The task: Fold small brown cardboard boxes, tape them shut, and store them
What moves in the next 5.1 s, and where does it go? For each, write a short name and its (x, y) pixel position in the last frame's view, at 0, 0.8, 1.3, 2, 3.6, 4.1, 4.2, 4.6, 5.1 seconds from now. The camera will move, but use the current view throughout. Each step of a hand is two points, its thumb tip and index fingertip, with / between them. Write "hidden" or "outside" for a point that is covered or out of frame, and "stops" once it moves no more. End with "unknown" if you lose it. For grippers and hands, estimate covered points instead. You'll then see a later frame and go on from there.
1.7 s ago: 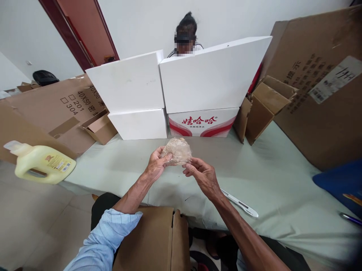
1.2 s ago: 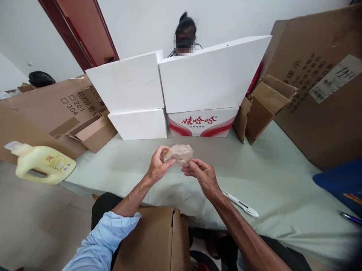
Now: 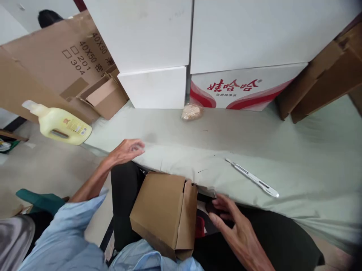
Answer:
small brown cardboard box: (165, 213) (148, 211) (156, 179) (149, 186) (156, 189) (162, 200) (170, 202) hidden outside
left hand: (146, 151)/(147, 147) (121, 187)/(132, 167) (142, 150)/(146, 141) (150, 152)/(146, 138) (144, 154)/(127, 128) (152, 134)/(126, 113) (155, 135)/(128, 110) (136, 140)/(133, 131) (136, 152)/(136, 149)
right hand: (210, 209)/(212, 192) (200, 190)/(189, 184) (212, 176)/(215, 169) (196, 178)/(192, 152) (238, 164)/(216, 148) (204, 200)/(201, 191) (207, 197)/(208, 199) unknown

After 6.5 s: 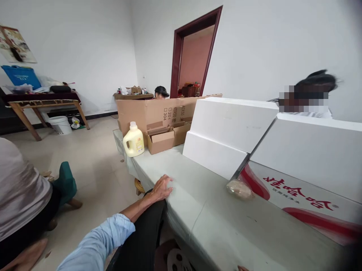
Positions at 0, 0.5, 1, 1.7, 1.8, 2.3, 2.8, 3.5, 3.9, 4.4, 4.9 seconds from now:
small brown cardboard box: (161, 141) (161, 140) (172, 163) (216, 248) (217, 240) (225, 254) (231, 245) (223, 237) (215, 232) (212, 230) (212, 230)
white utility knife: outside outside outside outside outside outside outside (252, 255) (228, 236) (229, 235) (225, 226)
strip of clear tape: hidden hidden hidden hidden hidden (213, 241) (215, 210) (216, 211) (216, 216) stops
left hand: (169, 188)/(172, 181) (158, 144)/(155, 136) (155, 165)/(155, 164) (175, 214)/(186, 196) (170, 223)/(190, 200) (178, 229)/(201, 203) (186, 225)/(197, 190) (186, 229)/(194, 196) (186, 234)/(194, 198) stops

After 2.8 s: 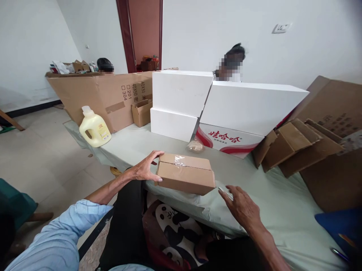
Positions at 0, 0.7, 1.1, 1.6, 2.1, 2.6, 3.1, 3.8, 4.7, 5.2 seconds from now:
white utility knife: (225, 189) (201, 177) (188, 173) (188, 172) (185, 168) (223, 170) (230, 184) (238, 200) stops
strip of clear tape: (179, 162) (180, 162) (180, 165) (180, 164) (180, 166) (180, 171) (180, 174) (177, 178) (175, 173) (175, 173)
left hand: (161, 180)/(165, 153) (161, 183)/(163, 158) (161, 185)/(164, 159) (161, 186)/(163, 159) (161, 186)/(164, 160) (160, 185)/(163, 158) (161, 186)/(165, 156) (176, 161)/(174, 164) (171, 171)/(169, 175) (171, 167)/(174, 169)
right hand: (218, 189)/(221, 191) (206, 180)/(201, 177) (194, 176)/(193, 176) (193, 172)/(193, 173) (191, 166)/(187, 172) (229, 174)/(225, 171) (219, 182)/(219, 173) (190, 182)/(196, 168) (186, 175)/(190, 160) (185, 175)/(189, 159)

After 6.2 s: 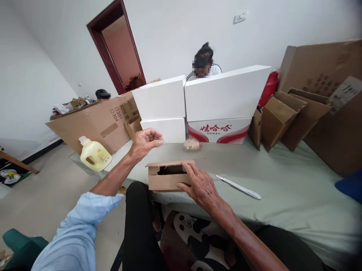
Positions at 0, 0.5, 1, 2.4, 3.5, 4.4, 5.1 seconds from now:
small brown cardboard box: (171, 176) (176, 183) (179, 184) (171, 172) (168, 170) (173, 175) outside
strip of clear tape: (160, 141) (192, 138) hidden hidden hidden hidden hidden
left hand: (167, 143)/(161, 138) (196, 135)/(194, 135) unknown
right hand: (181, 181)/(179, 164) (182, 192)/(180, 173) (186, 193)/(183, 176) (185, 177)/(189, 183) (184, 178)/(187, 178) (192, 185)/(196, 187) (342, 161)/(335, 175)

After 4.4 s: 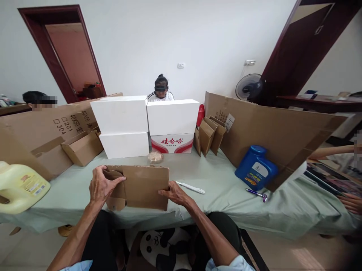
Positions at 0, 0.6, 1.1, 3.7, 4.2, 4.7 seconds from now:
small brown cardboard box: (139, 187) (236, 136) (214, 137) hidden hidden hidden
small brown cardboard box: (84, 148) (84, 148) (84, 148) (84, 148) (86, 157) (90, 168)
left hand: (124, 175)/(106, 166) (105, 188)/(99, 181) (102, 202)/(99, 196) (82, 161)/(78, 158) unknown
right hand: (157, 193)/(159, 194) (232, 158)/(231, 166) (216, 150)/(215, 154) unknown

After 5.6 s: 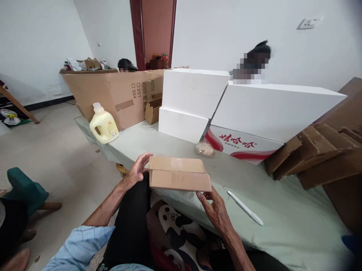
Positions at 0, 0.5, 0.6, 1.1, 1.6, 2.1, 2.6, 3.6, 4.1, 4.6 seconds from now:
small brown cardboard box: (179, 174) (182, 171) (183, 171) (185, 174) (185, 175) (185, 175) (187, 175) (183, 178) (179, 175) (186, 177)
white utility knife: (245, 207) (236, 198) (245, 196) (201, 183) (202, 180) (203, 180) (237, 182) (254, 223) hidden hidden
left hand: (143, 176)/(151, 154) (160, 188)/(154, 153) (161, 188)/(154, 156) (164, 191)/(157, 167) (164, 192)/(158, 167) (162, 191)/(160, 166) (161, 191)/(160, 162) (157, 193)/(165, 161) (151, 191)/(171, 161) (154, 187)/(168, 158)
right hand: (197, 191)/(196, 188) (242, 203)/(241, 206) (247, 200)/(245, 203) (212, 190)/(206, 185) (214, 184)/(211, 184) (217, 181)/(218, 189) (242, 187)/(237, 183) (195, 189)/(198, 186) (195, 187)/(193, 177) (206, 184)/(211, 168)

